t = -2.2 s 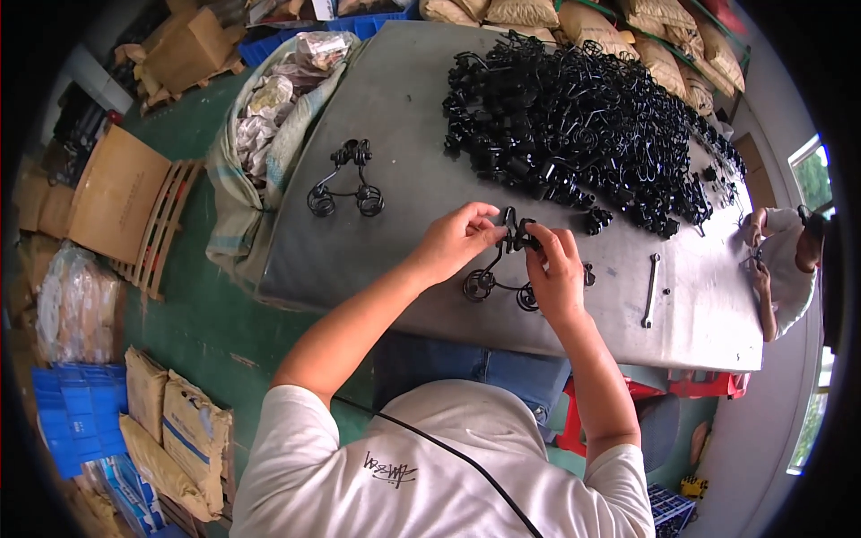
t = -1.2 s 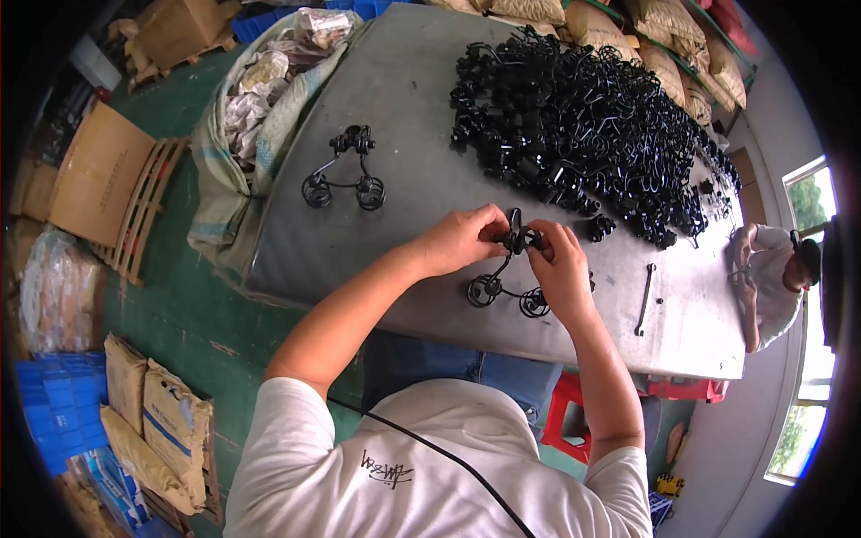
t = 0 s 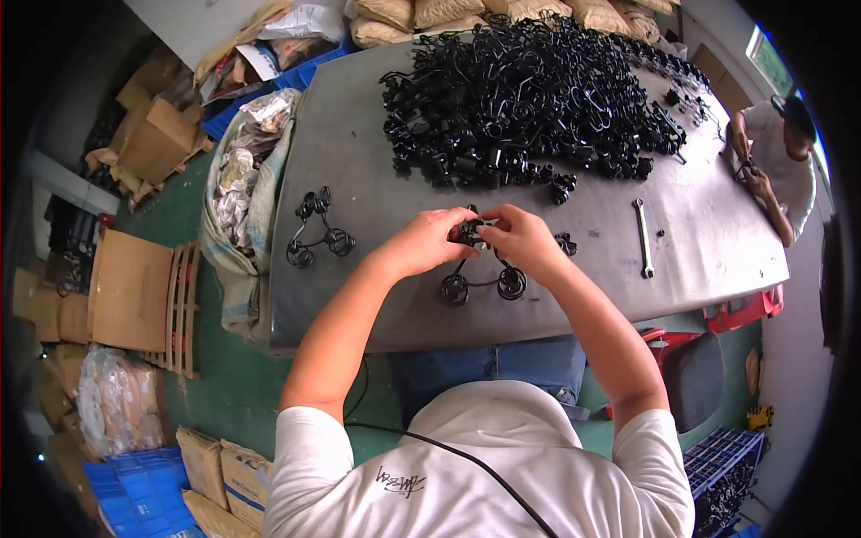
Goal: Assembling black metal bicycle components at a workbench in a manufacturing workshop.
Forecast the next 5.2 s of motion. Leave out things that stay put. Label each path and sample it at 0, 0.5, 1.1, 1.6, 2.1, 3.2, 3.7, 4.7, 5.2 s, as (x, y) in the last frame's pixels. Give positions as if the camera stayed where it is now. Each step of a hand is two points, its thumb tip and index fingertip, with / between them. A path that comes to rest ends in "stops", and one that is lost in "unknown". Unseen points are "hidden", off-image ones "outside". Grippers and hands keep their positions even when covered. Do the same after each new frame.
small black clamp bracket: (565, 243) (558, 242) (541, 246) (530, 249) (494, 232) (486, 236) (457, 241) (472, 243) (474, 247)
small black clamp washer: hidden hidden hidden hidden (569, 247) (569, 247) hidden (523, 265) (483, 247)
left hand: (474, 256)/(475, 221) (472, 256)/(472, 225) (473, 256)/(472, 223) (473, 256)/(473, 221) (475, 255)/(476, 221) (479, 245)/(457, 238) (440, 247)/(437, 253) (456, 249)/(455, 256) (459, 249)/(457, 256)
right hand: (487, 229)/(487, 216) (561, 250)/(568, 233) (542, 252)/(540, 238) (533, 250)/(537, 238) (498, 235)/(501, 228) (493, 224)/(489, 216) (548, 247)/(553, 232) (526, 274)/(525, 254) (484, 258)/(485, 237)

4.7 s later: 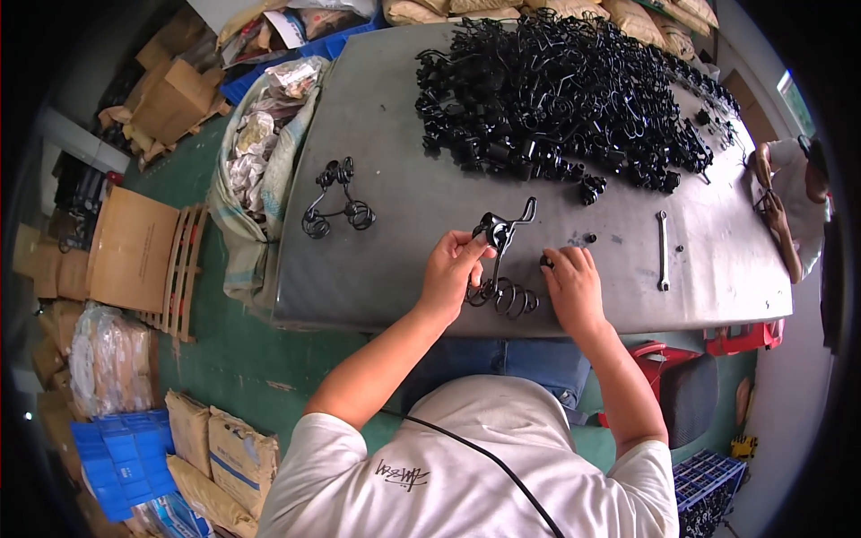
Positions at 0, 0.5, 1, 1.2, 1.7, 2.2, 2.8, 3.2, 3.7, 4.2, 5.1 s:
black saddle spring frame with clamp: (502, 260) (506, 263) (504, 261) (501, 261) (512, 265) (520, 267) stops
small black clamp bracket: (499, 233) (502, 236) (503, 235) (501, 235) (512, 240) (518, 243) (522, 246) (523, 248) (524, 249) stops
small black clamp washer: (546, 261) (512, 238) (509, 237) (507, 237) (518, 240) hidden hidden hidden hidden hidden hidden
small black nut: (589, 238) (589, 238) (589, 239) (588, 238) (528, 240) (529, 246) (533, 247) stops
left hand: (482, 237)/(479, 243) (485, 237)/(481, 244) (485, 237)/(482, 242) (483, 237)/(477, 241) (493, 239)/(484, 243) (501, 241)/(490, 245) (508, 246)/(496, 248) (509, 247)/(498, 248) (509, 249)/(497, 248) stops
right hand: (546, 271)/(548, 250) (510, 249)/(514, 228) (589, 253)/(597, 235) (587, 245)/(594, 230) (536, 249)/(533, 234) (539, 252)/(537, 240) (539, 258)/(540, 249) (540, 261)/(536, 249) (537, 260)/(545, 254) (540, 253)/(552, 261) (542, 248)/(551, 261)

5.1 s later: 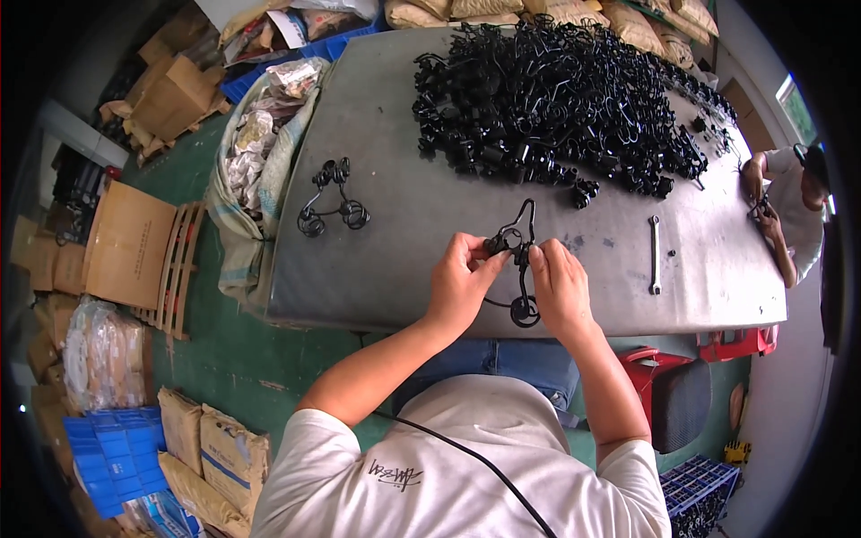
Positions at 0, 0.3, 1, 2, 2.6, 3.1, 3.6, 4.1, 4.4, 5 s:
black saddle spring frame with clamp: (517, 269) (509, 262) (492, 258) (501, 259) (503, 262) (505, 262) (507, 257) (341, 236) (342, 217) (339, 194)
silver combination wrench: (655, 254) (655, 254) (638, 239) (545, 253) (565, 264) (523, 297) (561, 190) (556, 240) stops
small black nut: (530, 253) (522, 248) (507, 238) (516, 240) (512, 244) hidden hidden hidden hidden hidden
left hand: (505, 254)/(488, 249) (499, 254)/(479, 240) (480, 241)/(493, 204) (479, 243)/(497, 210) (483, 243)/(503, 213) (484, 243)/(504, 215) (487, 238)/(482, 206) (326, 224)/(316, 205) (325, 211)/(316, 195) (321, 179)/(314, 161)
right hand: (533, 249)/(543, 262) (531, 236)/(526, 270) (637, 251)/(641, 248) (523, 258)/(524, 243) (554, 249)/(553, 243) (518, 276)/(519, 262) (551, 201)/(548, 219) (599, 253)/(603, 234) (600, 260)/(602, 242) (589, 264)/(582, 248)

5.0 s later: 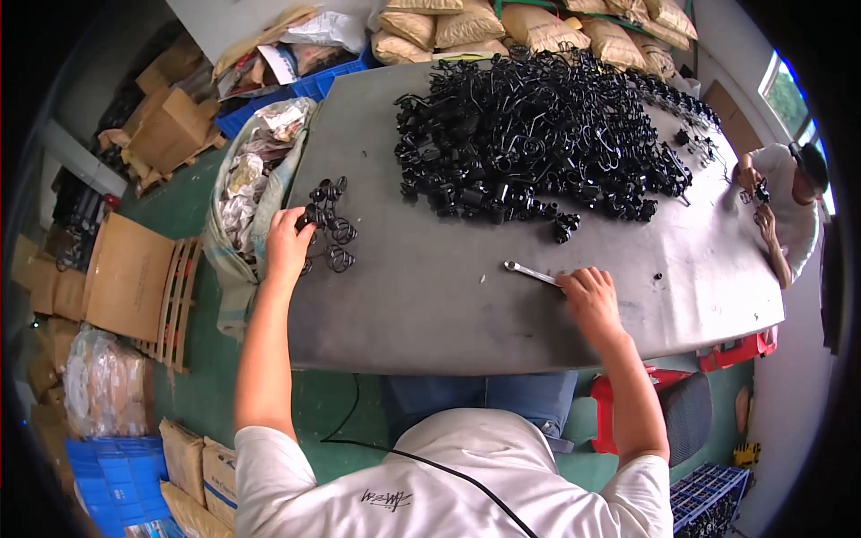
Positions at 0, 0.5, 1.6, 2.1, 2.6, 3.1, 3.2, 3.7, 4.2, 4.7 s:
silver combination wrench: (537, 274) (610, 276) stops
black saddle spring frame: hidden hidden hidden hidden (542, 157) (472, 218) (466, 227) (471, 240) (475, 249) (496, 258)
black saddle spring frame: hidden hidden hidden (580, 141) (621, 114) (551, 201) (544, 203) (529, 224) (517, 250) (535, 275)
bunch of black saddle clamps: hidden (553, 182) (531, 208) (540, 215) stops
left hand: (307, 226)/(299, 208) (442, 287)/(437, 256) (442, 281)/(436, 255) (441, 279)/(435, 254) (500, 217)/(460, 143) (506, 233)/(473, 182) (497, 236)/(463, 188) (507, 266)/(484, 198) (477, 234)/(476, 209) (499, 253)/(501, 231)
right hand: (572, 294)/(563, 279) (573, 165)/(565, 126) (534, 204)/(550, 167) (577, 150)/(585, 127) (658, 117)/(648, 110) (575, 208)/(559, 208) (566, 219)/(551, 217) (558, 232)/(547, 237) (549, 250)/(538, 249) (564, 254)/(548, 242)

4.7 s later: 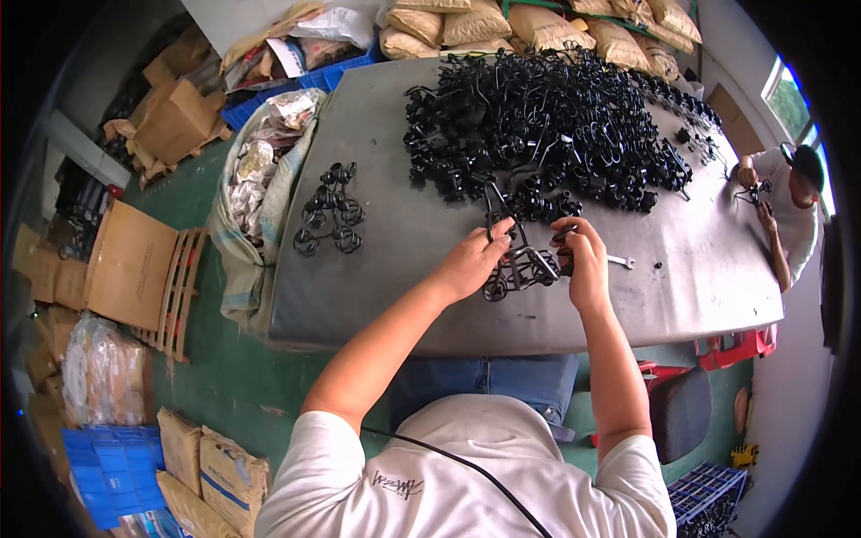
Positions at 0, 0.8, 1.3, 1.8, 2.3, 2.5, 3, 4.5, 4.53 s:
black saddle spring frame: (503, 242) (529, 230) (533, 238) (539, 243) (541, 241) (553, 241) (540, 249) (505, 245) (499, 244)
black saddle spring frame: (541, 258) (542, 271) (523, 298) (517, 313) (524, 317) (562, 296) (533, 303) (636, 292) (640, 290)
left hand: (506, 236)/(509, 217) (522, 242)/(517, 220) (531, 239)/(531, 235) (534, 250)/(528, 236) (544, 255)/(540, 239) (555, 265)/(560, 247) (538, 244)/(541, 231) (508, 227)/(517, 221) (498, 224)/(509, 222)
right hand: (569, 237)/(553, 227) (582, 229)/(569, 219) (559, 259)/(548, 244) (542, 282)/(534, 265) (558, 281)/(541, 265) (588, 247)/(568, 239) (589, 281)/(576, 265) (637, 290)/(630, 287) (645, 293)/(638, 291)

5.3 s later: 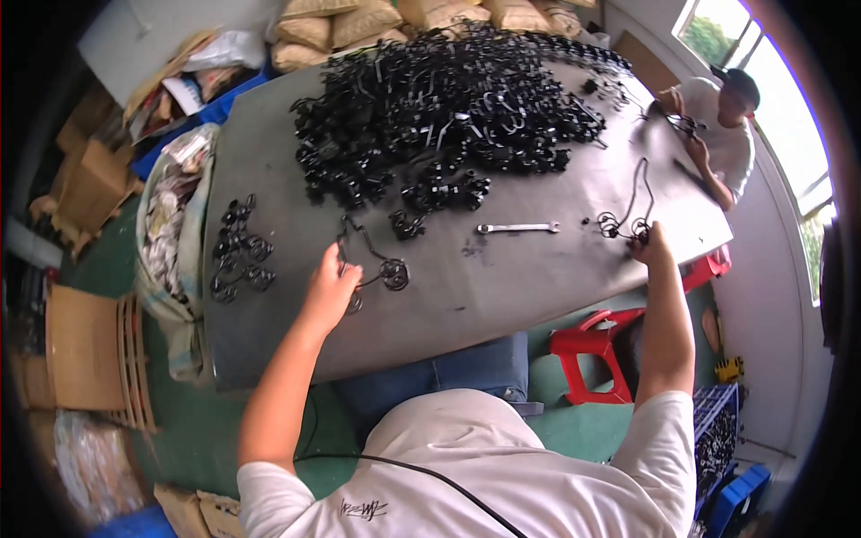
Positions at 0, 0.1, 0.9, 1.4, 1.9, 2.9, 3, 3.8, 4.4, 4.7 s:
black saddle spring frame: (369, 265) (374, 262) (327, 259) (327, 259) (327, 259) (327, 259) (327, 259) (327, 259) (327, 259) (341, 255)
black saddle clamp with bolt: (406, 225) (406, 225) (413, 223) (453, 261) (450, 259) (466, 254) (467, 251) (472, 251) (457, 252) (455, 249)
left hand: (362, 264)/(348, 242) (358, 265)/(345, 242) (384, 278)/(375, 249) (434, 285)/(440, 245) (442, 271)/(446, 242) (456, 262)/(461, 234) (458, 259)/(463, 232) (460, 258)/(467, 227) (380, 252)/(370, 216) (330, 258)/(313, 234)
right hand: (658, 221)/(645, 231) (667, 215)/(655, 225) (415, 240)/(418, 223) (470, 244)/(471, 233) (488, 242)/(492, 240) (483, 259)/(483, 250) (485, 256)/(487, 248) (490, 263)/(481, 240) (475, 259)/(470, 229) (477, 259)/(467, 234)

